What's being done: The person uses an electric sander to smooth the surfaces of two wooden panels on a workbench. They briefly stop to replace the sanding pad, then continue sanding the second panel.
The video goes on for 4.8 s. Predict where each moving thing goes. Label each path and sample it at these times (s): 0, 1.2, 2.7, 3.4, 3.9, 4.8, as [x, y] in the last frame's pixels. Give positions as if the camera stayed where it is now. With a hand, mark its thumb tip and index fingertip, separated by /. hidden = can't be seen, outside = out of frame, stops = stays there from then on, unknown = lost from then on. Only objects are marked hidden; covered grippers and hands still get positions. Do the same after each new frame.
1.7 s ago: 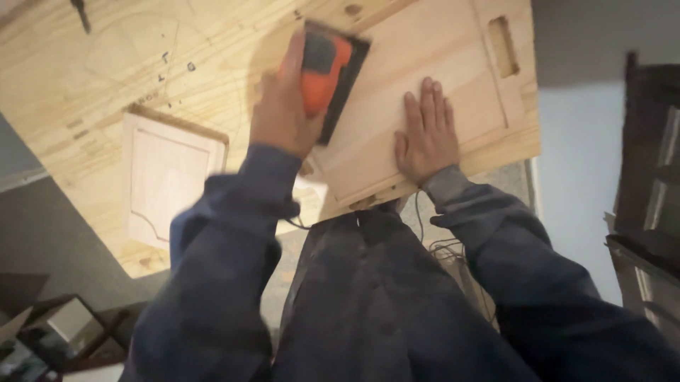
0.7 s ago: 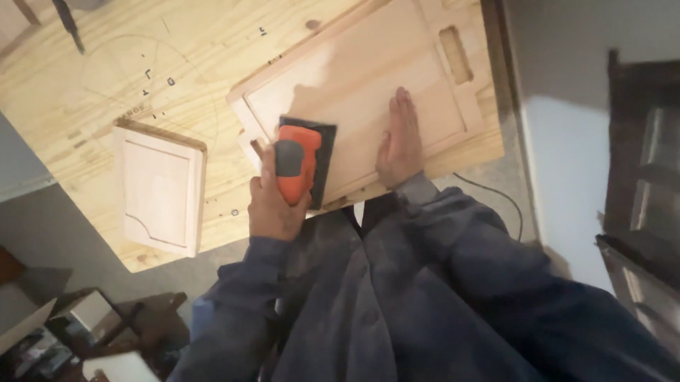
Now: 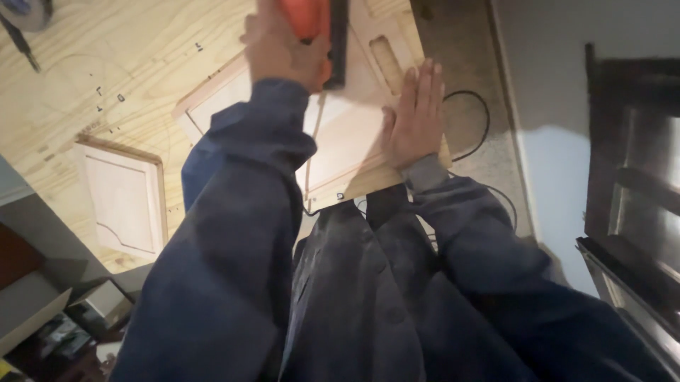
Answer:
orange and black electric sander: [312, 23] [329, 70] [315, 102] [419, 126] [532, 85] [523, 58]
large wooden board with two handles: [313, 115] [313, 115] [313, 115] [313, 115] [335, 111] [356, 105]
left hand: [321, 42]/[279, 7] [337, 88]/[290, 24] [318, 139]/[272, 74] [338, 131]/[317, 92] [374, 57]/[327, 35] [375, 50]/[333, 31]
right hand: [387, 106]/[414, 70] [421, 111]/[430, 79] [423, 105]/[431, 83] [396, 136]/[453, 79] [549, 85]/[573, 12] [552, 34]/[525, 17]

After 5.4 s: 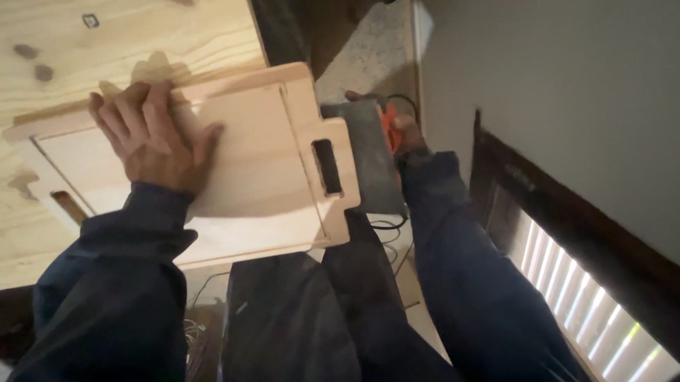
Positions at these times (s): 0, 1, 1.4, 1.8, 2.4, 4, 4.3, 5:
orange and black electric sander: [376, 149] [397, 180] [394, 126] [395, 143] [393, 188] [420, 250] [433, 257] [397, 191]
large wooden board with two handles: [202, 175] [201, 174] [203, 172] [203, 169] [203, 169] [215, 156] [188, 138] [169, 114]
left hand: [219, 116]/[164, 83] [217, 119]/[164, 84] [225, 112]/[169, 77] [232, 105]/[167, 76] [233, 109]/[169, 77] [184, 251]/[146, 248] [302, 261]/[316, 249] [313, 231]/[315, 173]
right hand: [392, 124]/[361, 107] [411, 183]/[408, 126] [412, 127]/[420, 56] [411, 141]/[432, 75] [391, 194]/[438, 130] [451, 254]/[445, 237] [463, 262]/[461, 240] [426, 192]/[426, 163]

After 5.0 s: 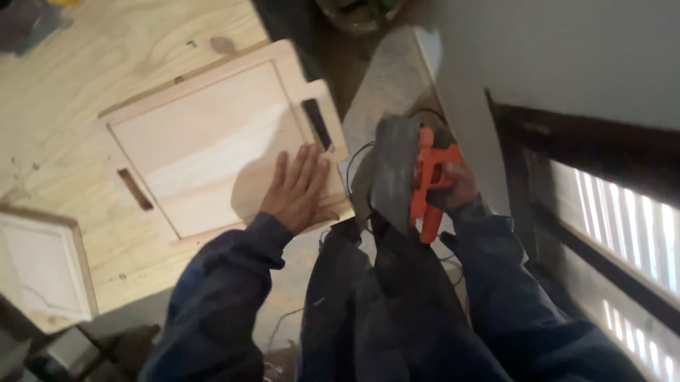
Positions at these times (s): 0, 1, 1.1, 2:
orange and black electric sander: [416, 178] [371, 117] [370, 117] [358, 84]
large wooden board with two handles: [221, 149] [228, 149] [229, 148] [234, 135]
left hand: [338, 215]/[327, 161] [293, 104]/[265, 64] stops
right hand: [443, 172]/[437, 147] [386, 105]/[365, 82] [383, 106]/[361, 89] [375, 79]/[350, 36]

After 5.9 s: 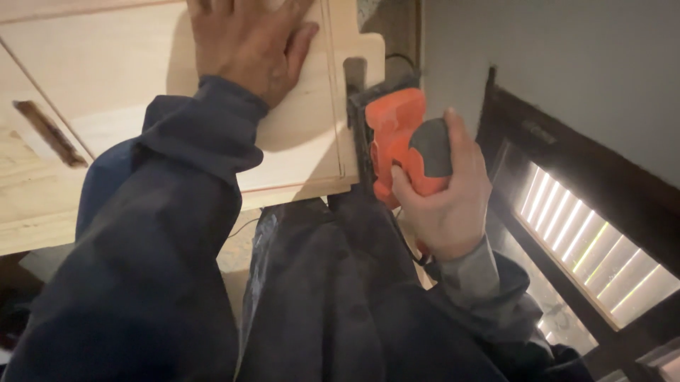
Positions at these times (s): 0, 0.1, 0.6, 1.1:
orange and black electric sander: [401, 146] [406, 130] [392, 169] [403, 259]
large wooden board with two handles: [197, 90] [198, 93] [204, 129] [194, 137]
left hand: [308, 20]/outside [309, 20]/outside [299, 53]/[306, 11] [346, 184]/[350, 161]
right hand: [400, 165]/[451, 109] [401, 148]/[459, 85] [391, 189]/[431, 133] [409, 276]/[424, 246]

